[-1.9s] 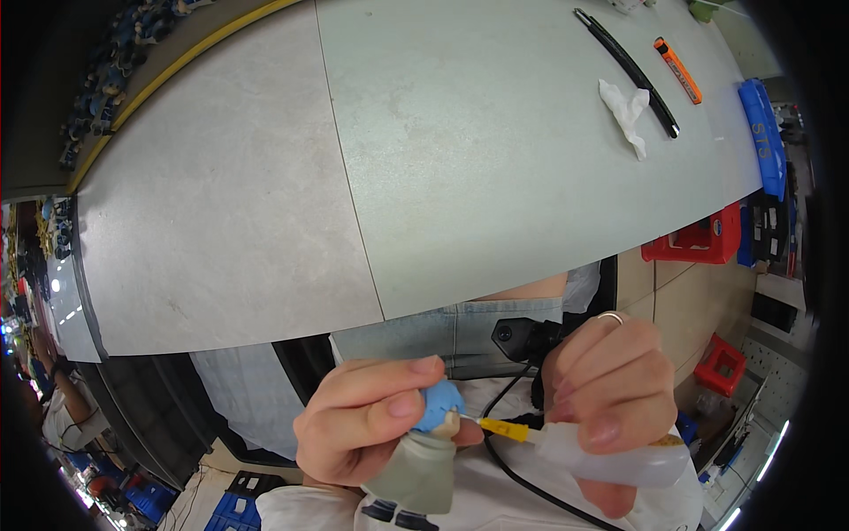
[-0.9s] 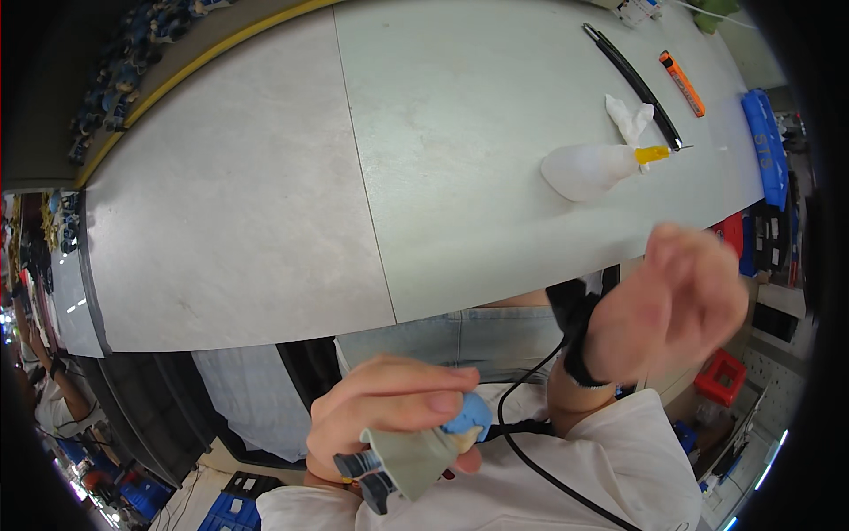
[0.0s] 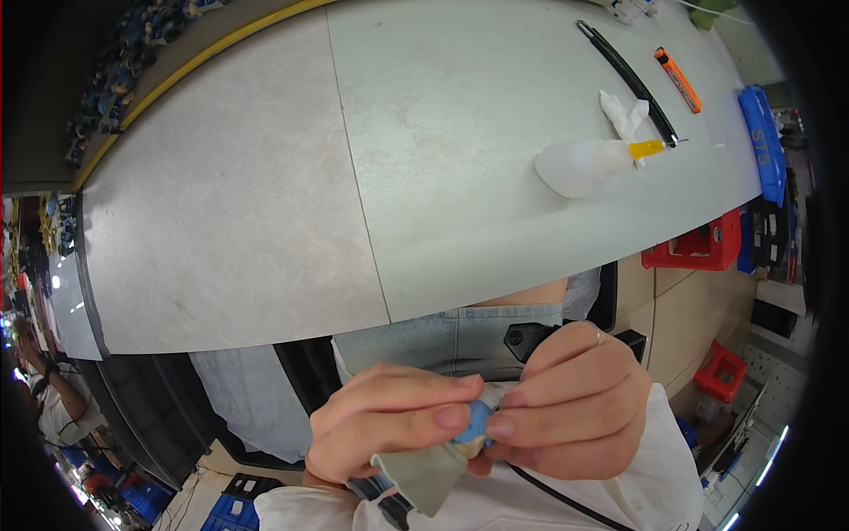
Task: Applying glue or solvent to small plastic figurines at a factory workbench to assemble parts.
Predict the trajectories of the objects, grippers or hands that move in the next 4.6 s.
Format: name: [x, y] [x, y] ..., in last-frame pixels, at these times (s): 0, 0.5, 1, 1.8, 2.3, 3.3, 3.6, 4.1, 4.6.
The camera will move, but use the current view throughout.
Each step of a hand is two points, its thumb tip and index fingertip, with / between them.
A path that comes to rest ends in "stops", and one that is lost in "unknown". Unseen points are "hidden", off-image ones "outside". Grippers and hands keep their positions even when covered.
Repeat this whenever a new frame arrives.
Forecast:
translucent glue bottle with yellow nozzle: [586, 166] [586, 166] [586, 166] [586, 166] [586, 166] [586, 166] [586, 166] [658, 207] [638, 392]
blue-haired figurine with grey cape: [431, 467] [432, 467] [433, 464] [434, 462] [433, 463] [450, 469] [413, 455] [393, 437] [391, 414]
left hand: [485, 445]/[450, 413] [487, 447]/[453, 415] [490, 440]/[454, 412] [491, 445]/[454, 408] [494, 446]/[452, 408] [474, 440]/[476, 417] [486, 452]/[455, 397] [479, 445]/[436, 376] [436, 480]/[373, 315]
right hand: [483, 426]/[524, 445] [491, 425]/[523, 448] [489, 418]/[522, 441] [491, 420]/[531, 434] [488, 423]/[530, 436] [503, 439]/[536, 429] [636, 279]/[704, 226] [638, 214]/[627, 156] [641, 443]/[652, 378]

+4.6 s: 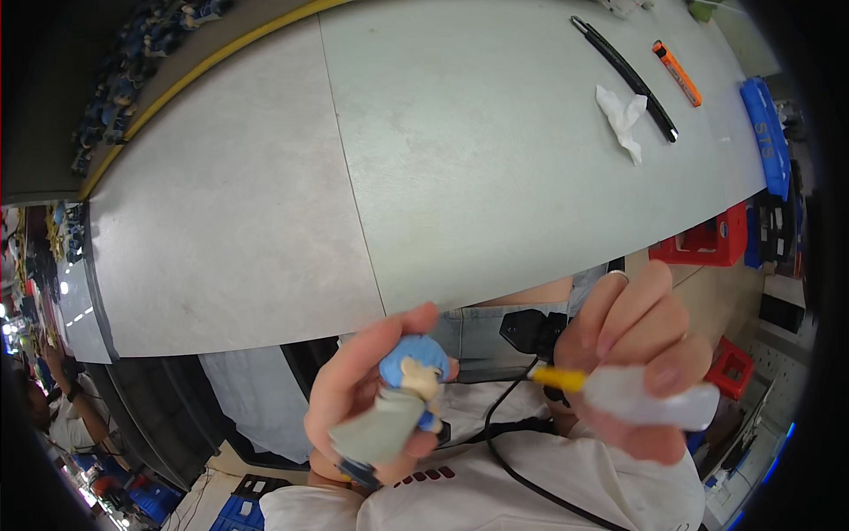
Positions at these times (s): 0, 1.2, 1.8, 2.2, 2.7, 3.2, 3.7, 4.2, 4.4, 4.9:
translucent glue bottle with yellow nozzle: [639, 397] [656, 372] [659, 369] [651, 393] [607, 316] [596, 157] [574, 155] [571, 149] stops
blue-haired figurine with grey cape: [389, 416] [426, 451] [441, 454] [459, 460] [458, 455] [437, 450] [441, 443] [460, 452] [469, 453] [463, 446]
left hand: [434, 482]/[372, 316] [473, 455]/[400, 366] [469, 442]/[434, 384] [469, 466]/[422, 381] [484, 453]/[444, 377] [486, 472]/[440, 368] [490, 461]/[448, 364] [502, 456]/[451, 382] [504, 452]/[458, 382] [502, 444]/[453, 378]
right hand: [643, 449]/[654, 382] [653, 447]/[666, 329] [688, 426]/[656, 341] [685, 448]/[647, 372] [595, 399]/[604, 235] [573, 169]/[608, 137] [546, 174]/[593, 131] [491, 381]/[488, 358] [490, 386]/[487, 363] [488, 372]/[486, 363]

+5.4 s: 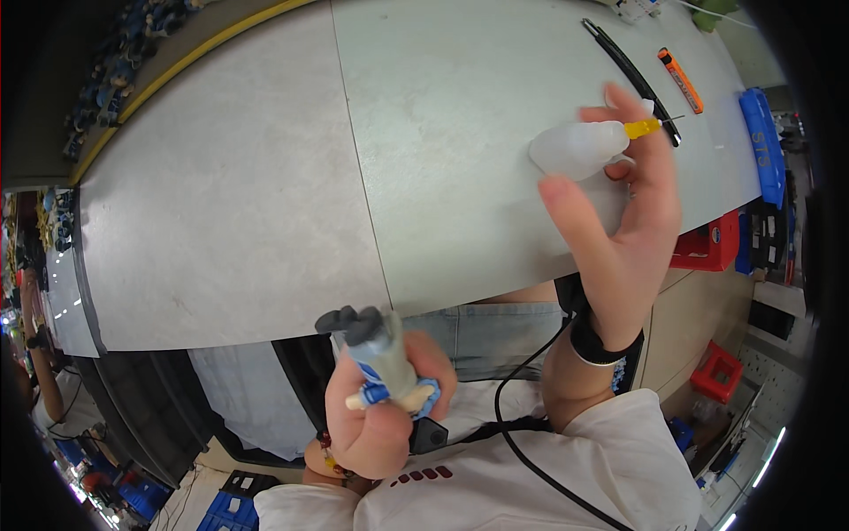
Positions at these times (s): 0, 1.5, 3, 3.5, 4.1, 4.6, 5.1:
translucent glue bottle with yellow nozzle: [582, 147] [610, 421] [688, 379] [690, 362] [684, 358] [706, 338] [709, 222]
blue-haired figurine with grey cape: [382, 365] [419, 421] [461, 410] [470, 415] [447, 377] [432, 375] [250, 435]
left hand: [370, 418]/[427, 346] [431, 423]/[426, 380] [473, 437]/[451, 383] [495, 429]/[462, 390] [483, 436]/[472, 358] [450, 439]/[447, 375] [240, 454]/[223, 413]
right hand: [570, 180]/[620, 108] [630, 472]/[599, 418] [732, 406]/[694, 376] [735, 386]/[695, 358] [734, 375]/[694, 351] [750, 354]/[715, 320] [746, 225]/[713, 184]

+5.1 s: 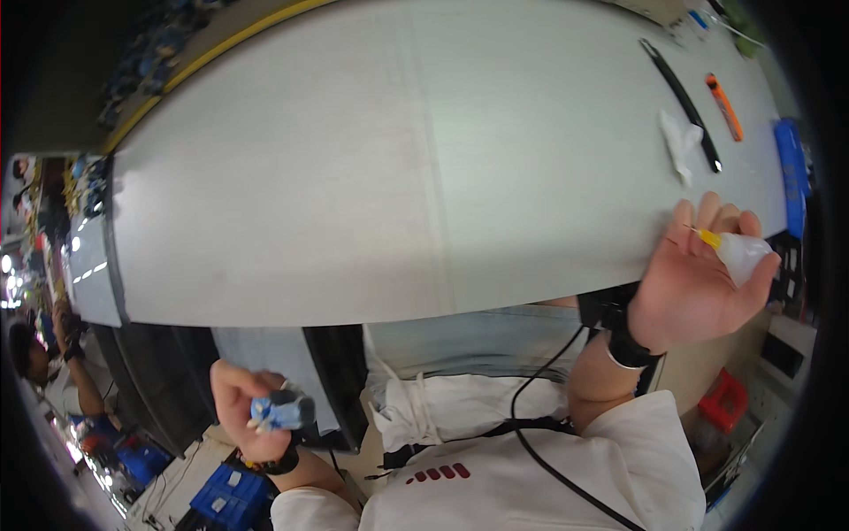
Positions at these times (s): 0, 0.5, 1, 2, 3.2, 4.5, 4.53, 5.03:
translucent glue bottle with yellow nozzle: [740, 254] [743, 246] [744, 240] [729, 266] [732, 292] [685, 384] [685, 385] [665, 401]
blue-haired figurine with grey cape: [281, 412] [257, 321] hidden hidden hidden hidden hidden hidden
blue-haired figurine with grey cape: hidden hidden hidden hidden [622, 390] [449, 346] [449, 346] [463, 367]
left hand: [271, 430]/[254, 387] [240, 318]/[248, 313] [232, 247]/[236, 239] [254, 61]/[251, 11] [637, 463]/[615, 290] [463, 393]/[481, 353] [465, 396]/[483, 352] [472, 423]/[471, 351]
right hand: [771, 261]/[747, 218] [763, 254]/[743, 216] [763, 239]/[742, 213] [760, 266]/[728, 245] [758, 301]/[727, 279] [725, 413]/[687, 378] [725, 413]/[685, 377] [703, 439]/[664, 402]

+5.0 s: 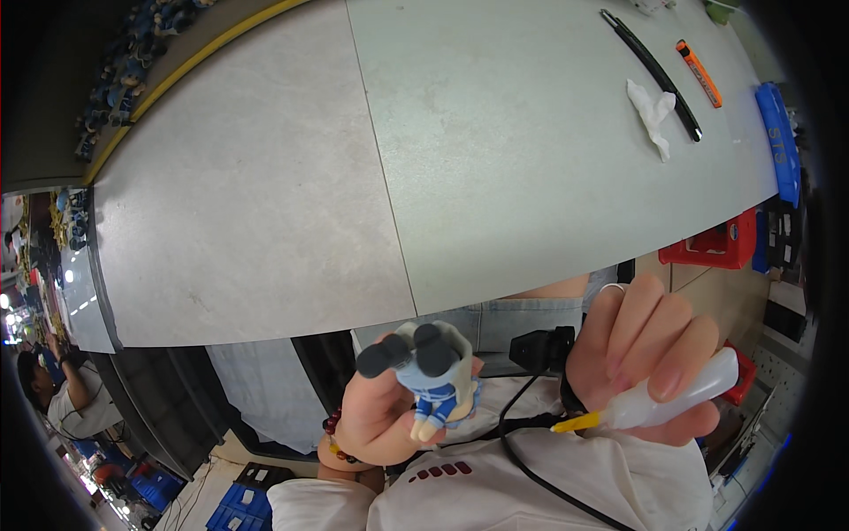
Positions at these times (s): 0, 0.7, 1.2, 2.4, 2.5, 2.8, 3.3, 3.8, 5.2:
translucent glue bottle with yellow nozzle: [661, 396] [638, 420] [620, 439] [713, 361] [711, 359] [707, 359] [698, 358] [695, 361] [645, 400]
blue-haired figurine with grey cape: [431, 376] [367, 379] [380, 406] [373, 382] [374, 382] [357, 385] [371, 380] [381, 392] [416, 370]
left hand: [438, 436]/[444, 357] [377, 415]/[418, 377] [405, 426]/[433, 370] [424, 427]/[414, 341] [425, 429]/[415, 341] [403, 429]/[408, 345] [406, 439]/[432, 378] [417, 420]/[442, 361] [455, 409]/[423, 338]

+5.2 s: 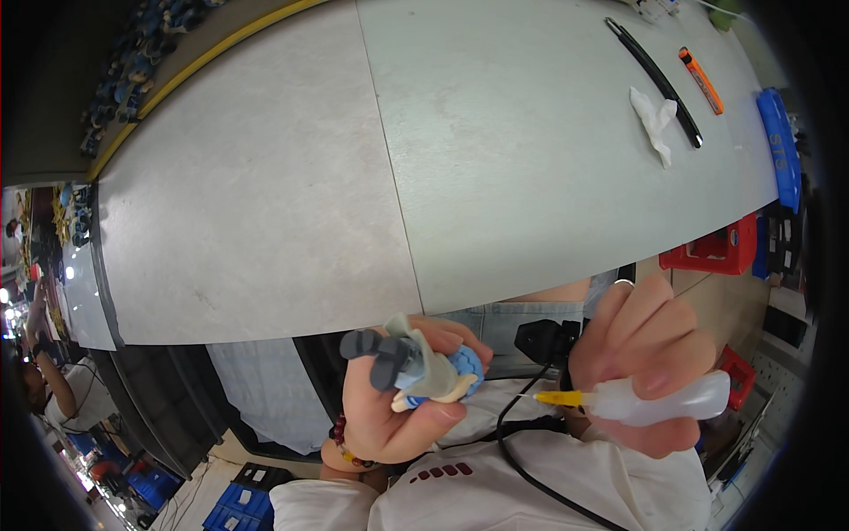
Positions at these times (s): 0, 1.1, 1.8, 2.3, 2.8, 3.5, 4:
translucent glue bottle with yellow nozzle: [647, 398] [603, 456] [686, 354] [692, 278] [681, 281] stops
blue-haired figurine with grey cape: [424, 369] [442, 436] [452, 458] [457, 448] [460, 454] [470, 453] [473, 440]
left hand: [462, 408]/[432, 338] [492, 423]/[454, 383] [490, 423]/[461, 389] [488, 407]/[448, 391] [495, 406]/[447, 399] [491, 415]/[460, 386] [489, 398]/[468, 375]
right hand: [678, 458]/[641, 393] [577, 525]/[587, 449] [708, 427]/[695, 331] [736, 315]/[693, 240] [732, 294]/[678, 237] [726, 299]/[673, 247] [727, 299]/[674, 250]

